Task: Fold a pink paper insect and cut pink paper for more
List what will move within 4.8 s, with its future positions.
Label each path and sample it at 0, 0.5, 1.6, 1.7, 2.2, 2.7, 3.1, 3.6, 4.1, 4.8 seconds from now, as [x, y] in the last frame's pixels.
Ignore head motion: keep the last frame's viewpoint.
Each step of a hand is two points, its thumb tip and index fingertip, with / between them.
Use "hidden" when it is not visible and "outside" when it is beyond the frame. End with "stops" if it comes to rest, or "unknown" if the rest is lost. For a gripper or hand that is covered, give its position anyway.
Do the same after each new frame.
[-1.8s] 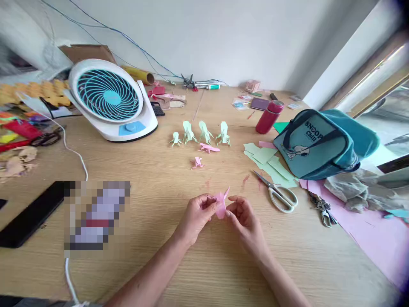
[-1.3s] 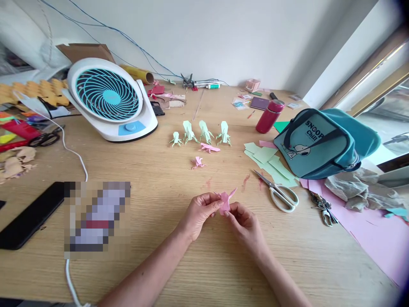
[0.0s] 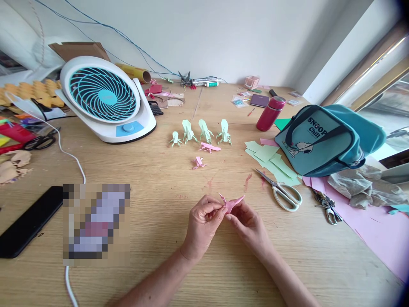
pink origami insect half with a flat body: [230, 206] [233, 208] [228, 209] [228, 210] [227, 213] [227, 213] [228, 216] [225, 216] [232, 214] [231, 222]
left hand: [228, 207]/[230, 214] [232, 211]/[230, 201] [231, 210]/[228, 207] [230, 210]/[228, 208] [231, 212]/[229, 213] [232, 213]/[229, 218] [232, 216]/[229, 221] [234, 217]/[232, 222] [228, 216]/[233, 218] [233, 222]/[236, 226]
right hand: [227, 215]/[226, 212] [233, 212]/[233, 214] [232, 214]/[238, 207] [232, 215]/[237, 209] [232, 217]/[235, 210] [235, 213]/[231, 212] [236, 216]/[234, 220] [236, 217]/[233, 219] [235, 217]/[232, 220] [236, 220]/[237, 224]

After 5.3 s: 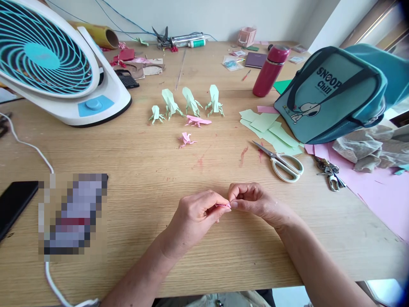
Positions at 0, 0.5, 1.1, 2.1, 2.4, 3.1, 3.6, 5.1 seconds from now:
right hand: [230, 204]/[234, 207] [230, 203]/[234, 209] [228, 202]/[233, 208] [231, 207]/[232, 212] [232, 209]/[235, 203] [232, 206]/[235, 205] [232, 209]/[235, 201] [235, 208]/[238, 196]

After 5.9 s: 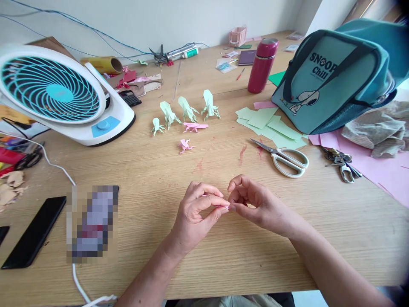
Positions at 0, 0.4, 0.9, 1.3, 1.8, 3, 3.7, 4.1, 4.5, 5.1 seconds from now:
pink origami insect half with a flat body: [228, 207] [228, 207] [226, 208] [225, 211] [223, 213] [225, 206] [220, 208] [220, 207] [218, 208] [221, 199]
left hand: [225, 206]/[231, 206] [224, 205]/[226, 207] [225, 207]/[229, 209] [224, 206]/[227, 209] [224, 207]/[226, 211] [221, 203]/[221, 210] [219, 202]/[219, 209] [214, 198]/[215, 205] [213, 196]/[214, 207] [215, 197]/[216, 200]
right hand: [231, 207]/[230, 195] [230, 202]/[229, 199] [226, 209]/[230, 210] [227, 206]/[230, 212] [227, 205]/[230, 210] [224, 199]/[234, 208] [225, 199]/[227, 206] [217, 210]/[221, 217] [213, 213]/[213, 218] [213, 208]/[216, 210]

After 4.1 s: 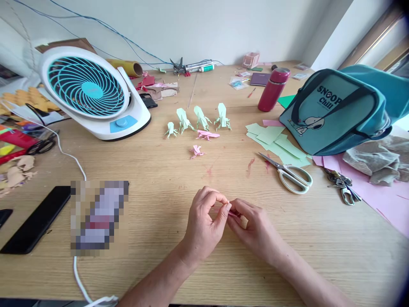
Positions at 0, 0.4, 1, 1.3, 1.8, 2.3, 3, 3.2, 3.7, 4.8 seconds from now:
pink origami insect half with a flat body: [231, 213] [230, 214] [233, 205] [231, 211] [234, 212] [232, 212] [232, 202] [231, 200] [233, 201] [226, 193]
left hand: [227, 203]/[228, 210] [227, 201]/[227, 212] [228, 202]/[228, 206] [226, 201]/[227, 212] [231, 208]/[232, 215] [230, 204]/[227, 210] [231, 203]/[226, 198] [232, 201]/[229, 207] [234, 203]/[231, 208] [223, 198]/[223, 203]
right hand: [227, 216]/[231, 223] [225, 218]/[223, 223] [227, 212]/[227, 215] [234, 206]/[231, 201] [235, 205]/[237, 210] [241, 197]/[240, 204] [234, 206]/[236, 211] [236, 202]/[235, 204] [235, 202]/[235, 204] [222, 201]/[228, 195]

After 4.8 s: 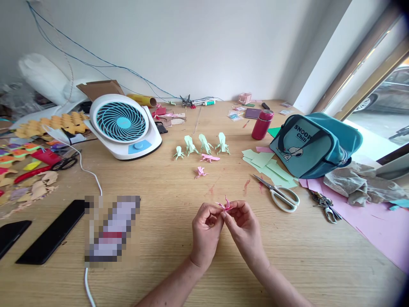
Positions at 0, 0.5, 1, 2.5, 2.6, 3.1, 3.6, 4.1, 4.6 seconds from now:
pink origami insect half with a flat body: [227, 207] [227, 206] [236, 203] [240, 201] [240, 202] [242, 202] stops
small pink origami insect half with legs: [201, 171] [201, 171] [202, 170] [224, 200] [225, 199] [229, 201] [228, 201] [230, 202] [231, 204]
left hand: [224, 211]/[225, 215] [225, 211]/[224, 215] [199, 178]/[201, 170] [226, 199]/[230, 196] [231, 199]/[232, 200] [237, 201]/[235, 206] [235, 200]/[234, 205] [235, 202]/[236, 206] [236, 204]/[236, 209]
right hand: [224, 213]/[229, 209] [223, 211]/[227, 208] [235, 207]/[234, 207] [242, 207]/[238, 200] [242, 207]/[238, 200] [242, 207]/[239, 198] [241, 207]/[238, 197] [244, 205]/[241, 205] [244, 202]/[243, 206]

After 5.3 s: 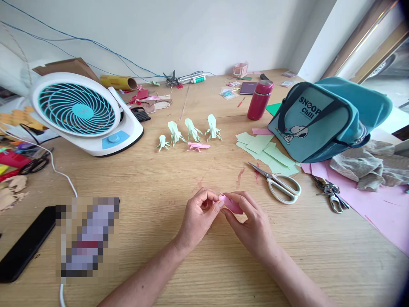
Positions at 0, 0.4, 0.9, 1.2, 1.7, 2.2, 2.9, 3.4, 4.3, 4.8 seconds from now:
small pink origami insect half with legs: [220, 199] [220, 199] [213, 202] [212, 200] [211, 200] [212, 202] [213, 203] stops
left hand: [224, 200]/[220, 208] [224, 202]/[220, 206] [217, 208]/[220, 196] [214, 203]/[216, 199] [215, 203]/[217, 198] [216, 204]/[218, 200] [218, 207]/[221, 200] [219, 208]/[221, 201] [222, 209]/[223, 203] [221, 208]/[224, 203]
right hand: [226, 208]/[223, 199] [228, 207]/[223, 200] [232, 204]/[229, 195] [232, 204]/[229, 194] [229, 208]/[222, 199] [228, 210]/[219, 196] [227, 211]/[225, 204] [228, 210]/[226, 208] stops

